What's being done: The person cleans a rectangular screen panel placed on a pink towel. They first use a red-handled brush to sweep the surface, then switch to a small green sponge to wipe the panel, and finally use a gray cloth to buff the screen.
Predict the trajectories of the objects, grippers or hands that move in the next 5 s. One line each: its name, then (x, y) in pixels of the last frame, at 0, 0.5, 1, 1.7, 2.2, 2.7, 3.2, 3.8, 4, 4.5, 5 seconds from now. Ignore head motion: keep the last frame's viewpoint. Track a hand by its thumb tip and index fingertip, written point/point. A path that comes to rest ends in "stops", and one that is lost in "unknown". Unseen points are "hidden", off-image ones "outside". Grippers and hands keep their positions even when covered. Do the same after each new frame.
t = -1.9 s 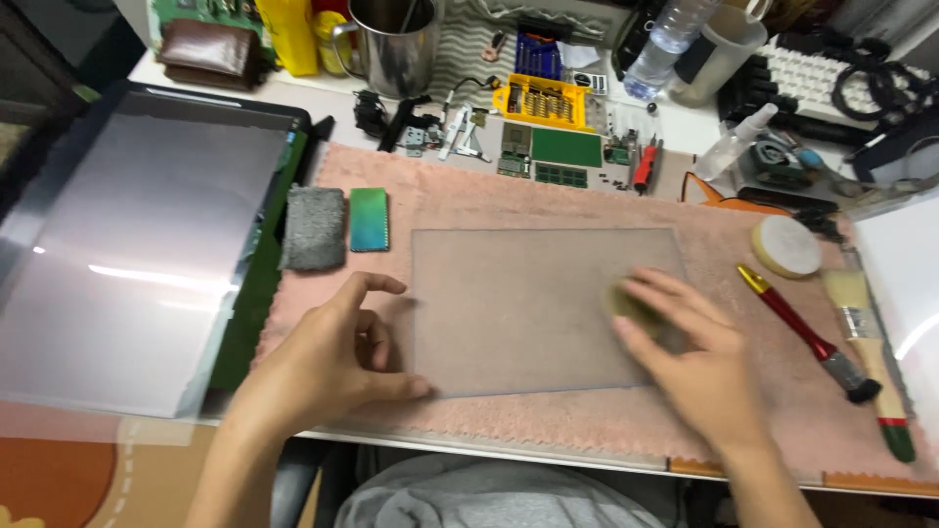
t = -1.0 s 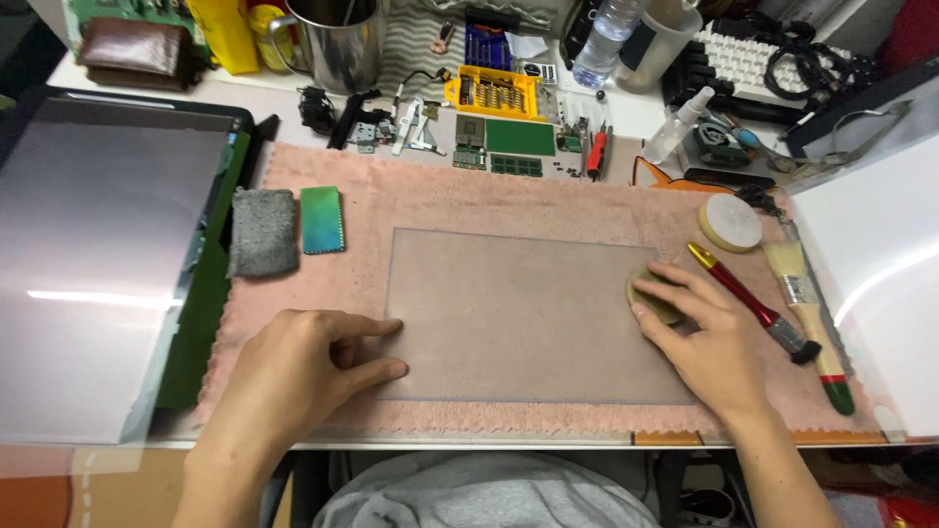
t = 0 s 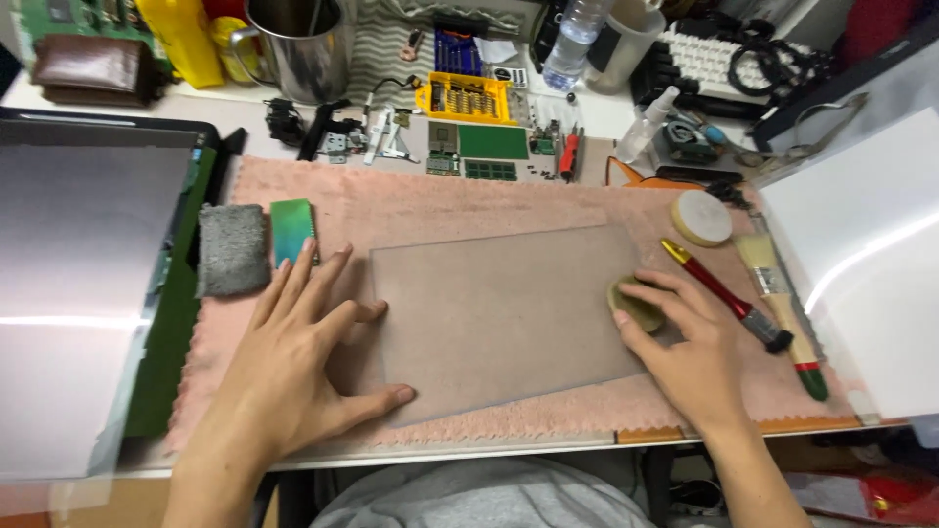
translucent rectangular screen sheet: (514, 320) (497, 317) (495, 311) (495, 316) (497, 310) (496, 298) (484, 287) (473, 281) (471, 279) (496, 272) (507, 287)
round dark green sponge pad: (635, 304) (428, 315) (530, 270) (587, 250) (406, 267) (601, 204) (445, 218) (370, 250) (389, 242) (382, 248) (444, 248)
left hand: (405, 399)/(380, 315) (401, 417)/(361, 279) (409, 420)/(345, 259) (412, 420)/(364, 313) (410, 417)/(367, 336) (394, 380)/(368, 316) (372, 338)/(364, 332) (372, 342)/(361, 330) (370, 340)/(362, 330) (375, 336)/(365, 327) (371, 345)/(378, 308)
right hand: (616, 318)/(616, 291) (420, 347)/(400, 327) (506, 283)/(501, 258) (558, 259)/(558, 233) (396, 289)/(381, 272) (614, 200)/(611, 180) (435, 254)/(448, 170) (357, 276)/(342, 257) (378, 273)/(363, 253) (375, 274)/(359, 258) (432, 278)/(417, 264)

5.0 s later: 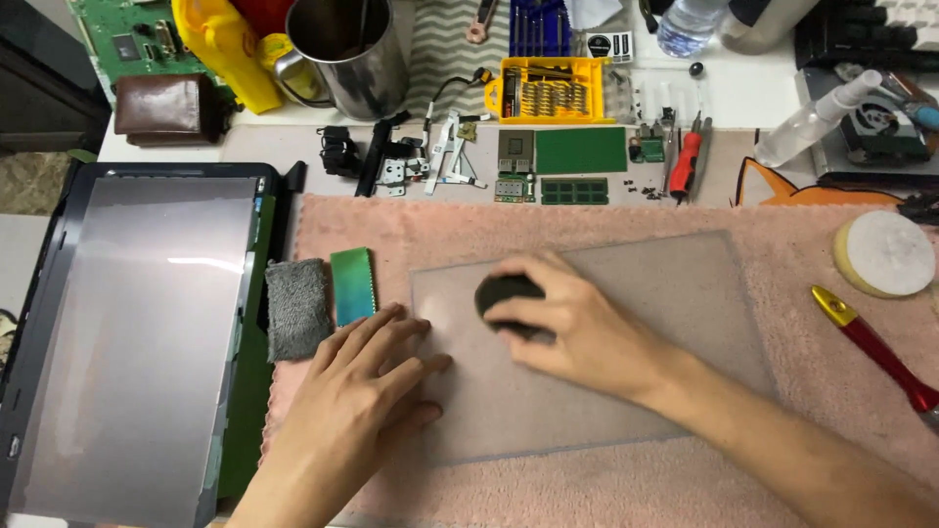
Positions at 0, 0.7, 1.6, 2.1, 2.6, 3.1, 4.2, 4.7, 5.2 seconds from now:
translucent rectangular screen sheet: (587, 348) (586, 351) (565, 357) (560, 363) (583, 348) (564, 356) (584, 346) (567, 355) (573, 344)
round dark green sponge pad: (512, 304) (574, 298) (632, 285) (698, 297) (485, 338) (463, 377) (522, 354) (607, 360) (763, 324)
left hand: (434, 408)/(441, 369) (429, 420)/(454, 333) (430, 429)/(450, 320) (433, 434)/(447, 290) (436, 430)/(413, 290) (439, 440)/(394, 279) (431, 435)/(438, 304) (431, 437)/(434, 306) (422, 433)/(437, 301)
right hand: (497, 342)/(481, 322) (555, 331)/(545, 309) (618, 310)/(612, 288) (678, 324)/(674, 295) (480, 376)/(466, 343) (449, 407)/(435, 378) (519, 383)/(500, 359) (598, 387)/(581, 364) (755, 348)/(747, 314)

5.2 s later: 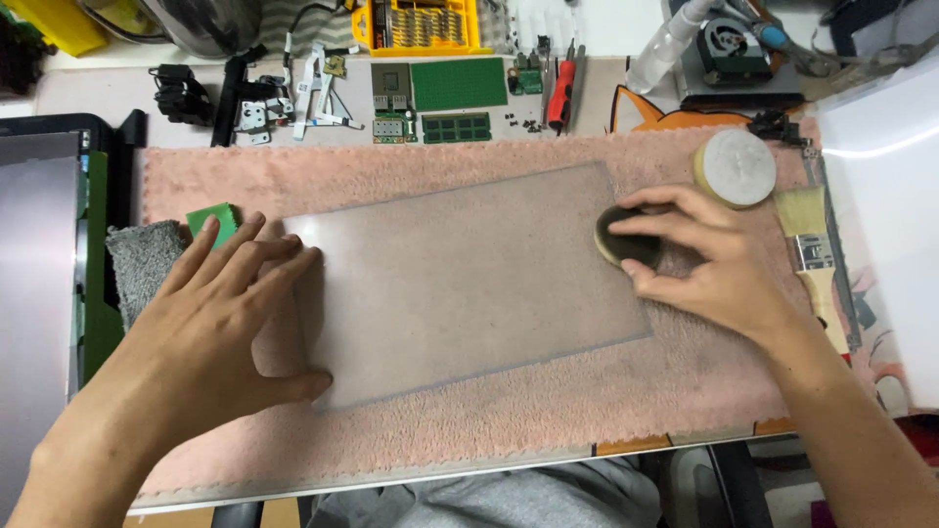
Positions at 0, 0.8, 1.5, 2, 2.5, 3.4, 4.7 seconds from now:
translucent rectangular screen sheet: (467, 282) (454, 266) (457, 251) (462, 255) (466, 257) (466, 284) (455, 300)
round dark green sponge pad: (629, 239) (318, 331) (403, 354) (617, 287) (408, 335) (395, 334) (572, 264)
left hand: (320, 390)/(317, 252) (287, 373)/(309, 276) (321, 367)/(310, 269) (325, 375)/(311, 278) (320, 380)/(313, 277) (305, 400)/(300, 262) (331, 393)/(298, 282)
right hand: (625, 263)/(615, 231) (320, 372)/(298, 350) (396, 381)/(382, 353) (592, 294)/(590, 262) (402, 369)/(383, 343) (400, 355)/(377, 341) (565, 281)/(549, 248)

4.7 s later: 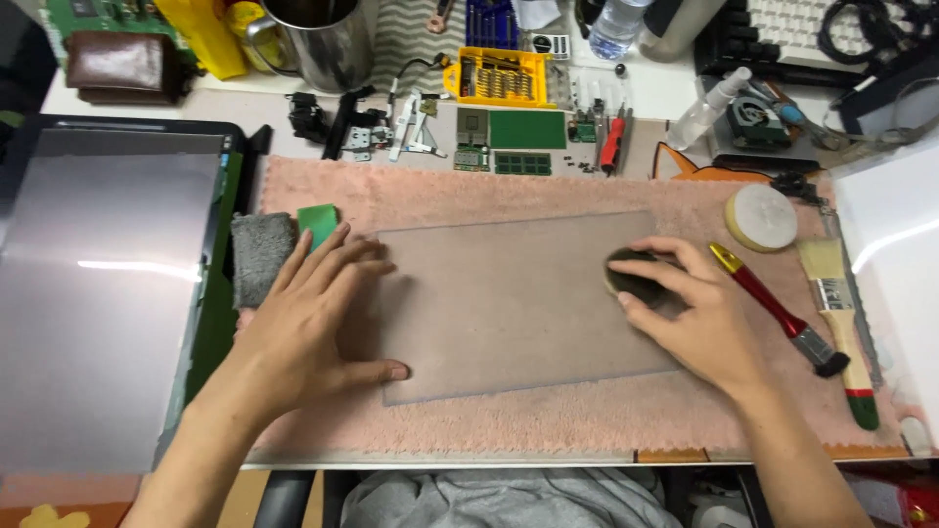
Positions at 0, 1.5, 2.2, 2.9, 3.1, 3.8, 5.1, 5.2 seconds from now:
round dark green sponge pad: (637, 277) (486, 248) (691, 177) stops
gray microfiber cloth: (263, 257) (263, 257) (263, 257) (262, 238) (241, 233) (499, 323) (568, 266) (568, 275)
left hand: (407, 379)/(395, 276) (399, 376)/(389, 334) (395, 345)/(395, 309) (276, 258)/(269, 260) (246, 258)/(252, 254) (490, 333)/(500, 312) (541, 273)/(515, 237) (554, 268)/(532, 249)
right hand: (618, 301)/(606, 271) (480, 276)/(461, 256) (674, 191)/(677, 166) (566, 259)/(557, 247) (529, 274)/(517, 264) (489, 311)/(470, 302) (565, 274)/(550, 262) (562, 278)/(549, 268)

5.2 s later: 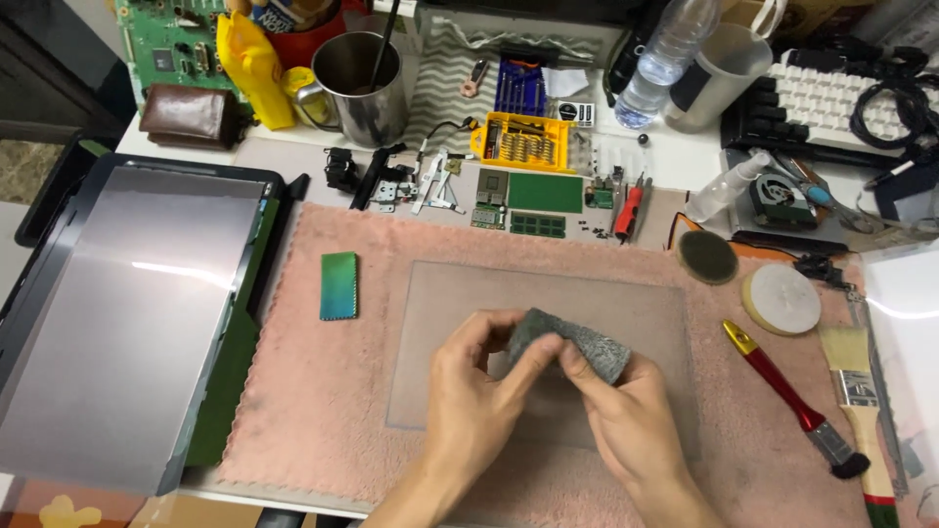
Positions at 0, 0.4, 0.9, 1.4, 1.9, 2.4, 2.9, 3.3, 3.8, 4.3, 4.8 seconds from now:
gray microfiber cloth: (569, 348) (565, 349) (558, 350) (560, 334) (546, 339) (561, 334) (559, 353) (560, 365) (555, 362) (568, 387) (580, 405)
left hand: (553, 342)/(536, 318) (536, 325)/(535, 328) (525, 308)/(530, 347) (521, 344)/(543, 304) (560, 355)/(546, 309) (556, 368)/(565, 325) (552, 362)/(516, 335) (549, 356)/(549, 325) (544, 351)/(551, 344) (545, 373)/(550, 354) (539, 393)/(551, 393)
right hand: (566, 346)/(555, 333) (550, 349)/(548, 334) (579, 328)/(580, 366) (596, 320)/(575, 314) (575, 361)/(568, 334) (556, 377)/(568, 337) (598, 355)/(594, 346) (573, 366)/(570, 328) (558, 370)/(557, 331) (579, 376)/(581, 354) (591, 401)/(602, 418)

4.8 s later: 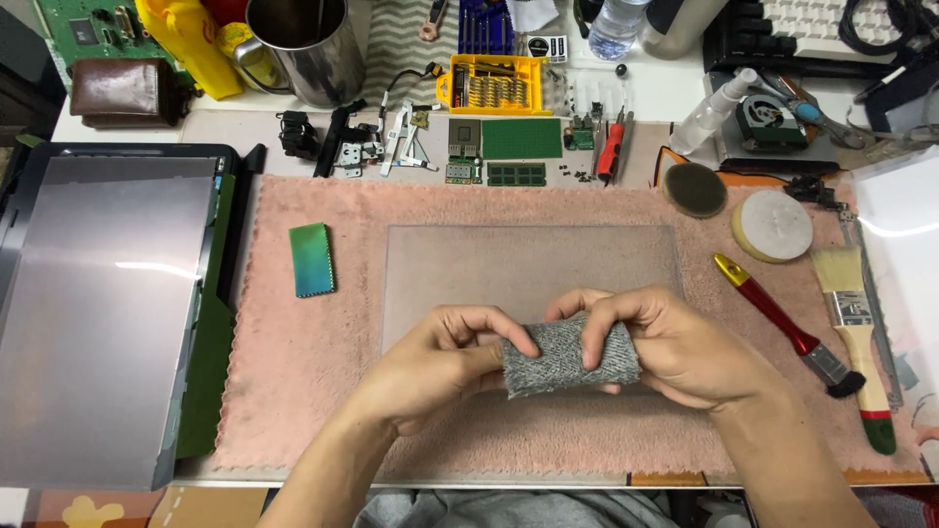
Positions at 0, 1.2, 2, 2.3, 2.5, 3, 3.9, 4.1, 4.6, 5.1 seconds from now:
gray microfiber cloth: (569, 356) (542, 317) (409, 282) (412, 328) (418, 388) (458, 275) (506, 359) (501, 258) (514, 426) (532, 260)
left hand: (527, 349)/(540, 347) (526, 356)/(518, 325) (377, 349)/(360, 237) (375, 350)/(395, 242) (365, 327)/(403, 239) (403, 289)/(413, 252) (430, 309)/(440, 267) (450, 330)/(454, 262) (450, 329)/(456, 262) (492, 314)/(500, 249)
right hand: (581, 351)/(592, 367) (522, 341)/(495, 301) (440, 281)/(373, 255) (445, 325)/(376, 296) (457, 390)/(379, 351) (485, 295)/(413, 251) (510, 366)/(456, 328) (515, 258)/(463, 230) (557, 432)/(472, 392) (555, 263)/(508, 230)

